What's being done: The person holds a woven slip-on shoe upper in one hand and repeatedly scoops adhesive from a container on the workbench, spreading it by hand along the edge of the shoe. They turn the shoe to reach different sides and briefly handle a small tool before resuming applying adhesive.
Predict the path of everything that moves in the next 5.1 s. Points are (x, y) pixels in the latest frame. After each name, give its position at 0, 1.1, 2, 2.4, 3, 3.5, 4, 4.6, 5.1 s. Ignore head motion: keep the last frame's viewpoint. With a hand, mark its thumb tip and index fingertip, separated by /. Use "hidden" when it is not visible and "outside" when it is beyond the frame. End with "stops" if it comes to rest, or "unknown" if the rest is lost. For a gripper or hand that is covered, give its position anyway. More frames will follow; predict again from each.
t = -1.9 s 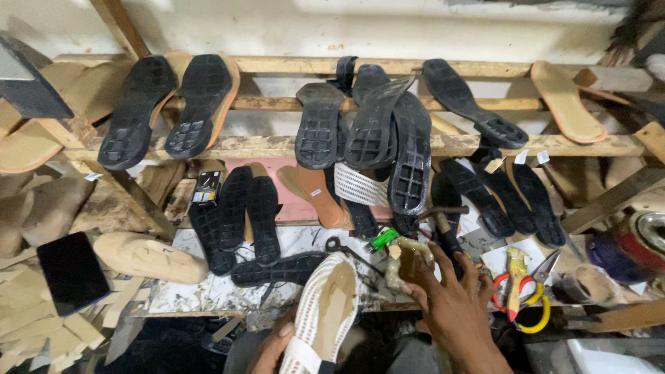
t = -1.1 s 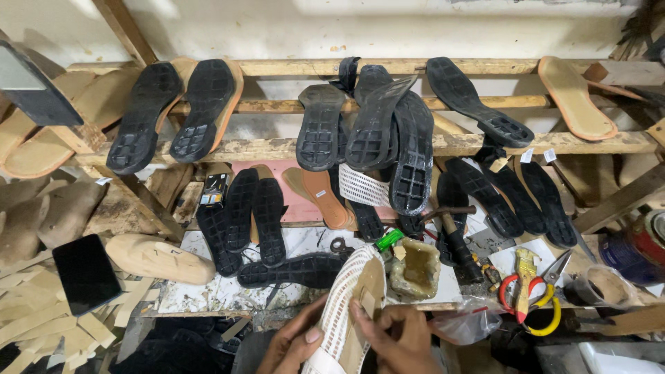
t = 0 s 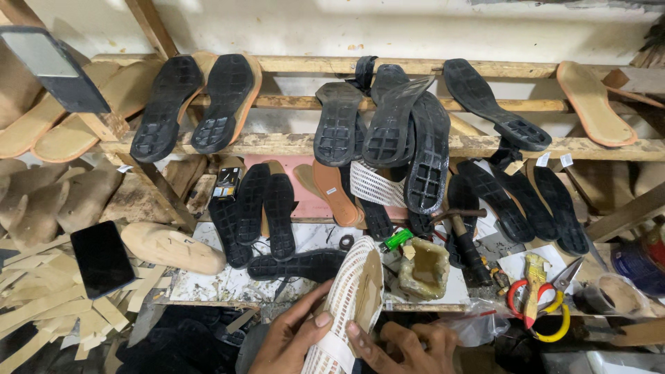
white woven slip-on shoe upper on a last: (348, 310) (353, 321) (324, 312) (339, 310) (346, 308) (331, 307) (360, 313) (350, 318) (332, 283)
left hand: (326, 316)/(334, 287) (325, 327)/(340, 299) (304, 317)/(309, 293) (316, 317)/(327, 284) (324, 321)/(331, 284) (328, 323)/(311, 283) (319, 333)/(336, 305) (321, 316)/(340, 301) (306, 272)/(336, 271)
right hand: (374, 348)/(352, 333) (372, 348)/(347, 334) (415, 288)/(426, 269) (410, 320)/(397, 307) (369, 348)/(350, 344) (371, 361)/(389, 357) (382, 347)/(377, 342) (355, 362)/(344, 355) (410, 283)/(420, 256)

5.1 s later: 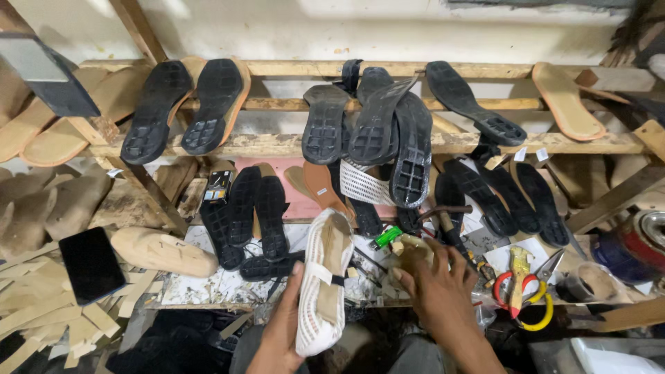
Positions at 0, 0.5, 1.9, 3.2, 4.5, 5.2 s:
left hand: (298, 272)/(328, 270) (316, 272)/(324, 255) (326, 272)/(329, 258) (317, 270)/(331, 262) (296, 308)/(291, 277) (316, 320)/(314, 275)
right hand: (401, 279)/(410, 253) (415, 282)/(418, 275) (349, 338)/(340, 332) (350, 327)/(345, 322) (416, 284)/(429, 269) (366, 316)/(346, 296)

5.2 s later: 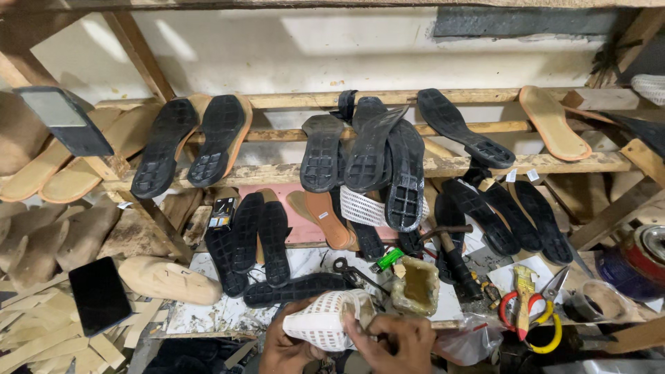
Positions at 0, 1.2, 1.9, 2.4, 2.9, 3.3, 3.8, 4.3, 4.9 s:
left hand: (320, 347)/(318, 300) (319, 324)/(325, 293) (313, 312)/(321, 289) (315, 300)/(326, 284) (313, 301)/(335, 299) (308, 307)/(332, 300) (314, 297)/(345, 305) (307, 300)/(333, 294) (322, 307)/(330, 286)
right hand: (370, 342)/(349, 321) (390, 320)/(352, 295) (390, 316)/(351, 286) (391, 301)/(356, 288) (389, 315)/(343, 305) (397, 322)/(361, 297) (380, 334)/(351, 319) (414, 301)/(428, 287) (398, 323)/(367, 297)

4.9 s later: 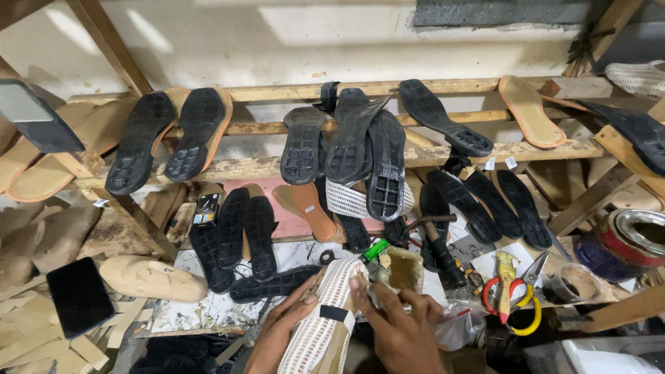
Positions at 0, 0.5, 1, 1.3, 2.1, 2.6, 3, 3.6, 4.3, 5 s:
white woven slip-on shoe upper on a last: (322, 321) (325, 322) (321, 324) (312, 311) (334, 313) (333, 309) (320, 310) (316, 315) (331, 323) (338, 315)
left hand: (310, 300)/(318, 278) (313, 301)/(319, 281) (308, 302)/(320, 285) (287, 298)/(310, 285) (315, 299)/(317, 275) (316, 300)/(310, 272) (309, 279)/(322, 266) (307, 277)/(326, 278) (316, 277)/(343, 280) (316, 298)/(323, 282)
right hand: (385, 312)/(353, 287) (389, 314)/(356, 292) (383, 320)/(352, 300) (391, 296)/(398, 275) (386, 325)/(354, 304) (382, 331)/(354, 314) (387, 301)/(353, 270) (377, 313)/(335, 285) (379, 315)/(339, 304) (417, 296)/(417, 284)

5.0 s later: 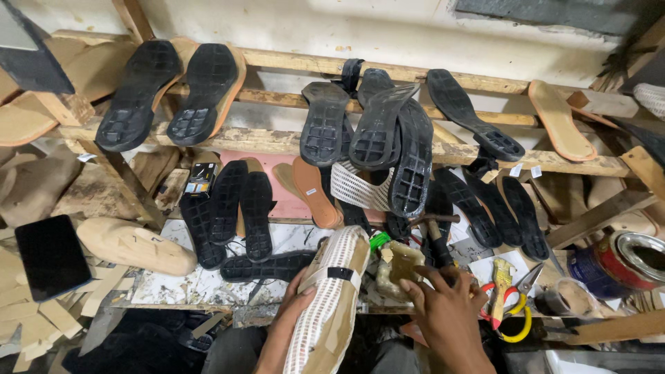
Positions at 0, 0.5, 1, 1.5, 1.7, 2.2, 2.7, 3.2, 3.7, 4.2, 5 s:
white woven slip-on shoe upper on a last: (327, 303) (335, 294) (333, 294) (329, 292) (330, 293) (331, 299) (322, 298) (320, 295) (325, 292) (326, 290) (328, 278)
left hand: (308, 284)/(315, 268) (318, 282)/(320, 257) (316, 278)/(319, 255) (315, 276)/(314, 250) (314, 279)/(314, 252) (315, 283)/(316, 260) (305, 279)/(307, 262) (305, 274)/(301, 261) (311, 279)/(310, 257) (311, 275)/(307, 256) (319, 250)/(335, 249)
right hand: (409, 293)/(410, 281) (367, 334)/(357, 291) (372, 321)/(353, 290) (349, 339)/(335, 327) (353, 333)/(340, 320) (384, 316)/(366, 279) (348, 343)/(324, 336) (402, 291)/(404, 283) (352, 323)/(341, 299) (353, 336)/(330, 319) (364, 316)/(328, 304)

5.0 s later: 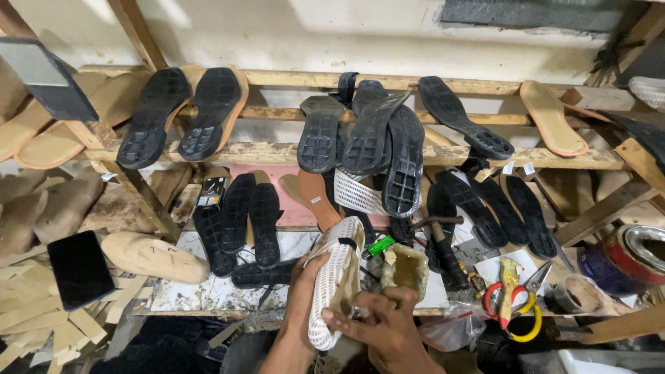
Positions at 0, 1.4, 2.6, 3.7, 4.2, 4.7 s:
white woven slip-on shoe upper on a last: (335, 283) (296, 239) (313, 279) (305, 276) (323, 274) (323, 269)
left hand: (325, 255)/(340, 254) (287, 263)/(293, 261) (291, 289)/(292, 265) (284, 259)/(314, 253) (307, 252)/(332, 250) (311, 244)/(330, 240)
right hand: (371, 318)/(334, 306) (302, 274)/(306, 236) (312, 339)/(324, 291) (409, 281)/(409, 277) (350, 316)/(329, 289) (350, 299)/(328, 278)

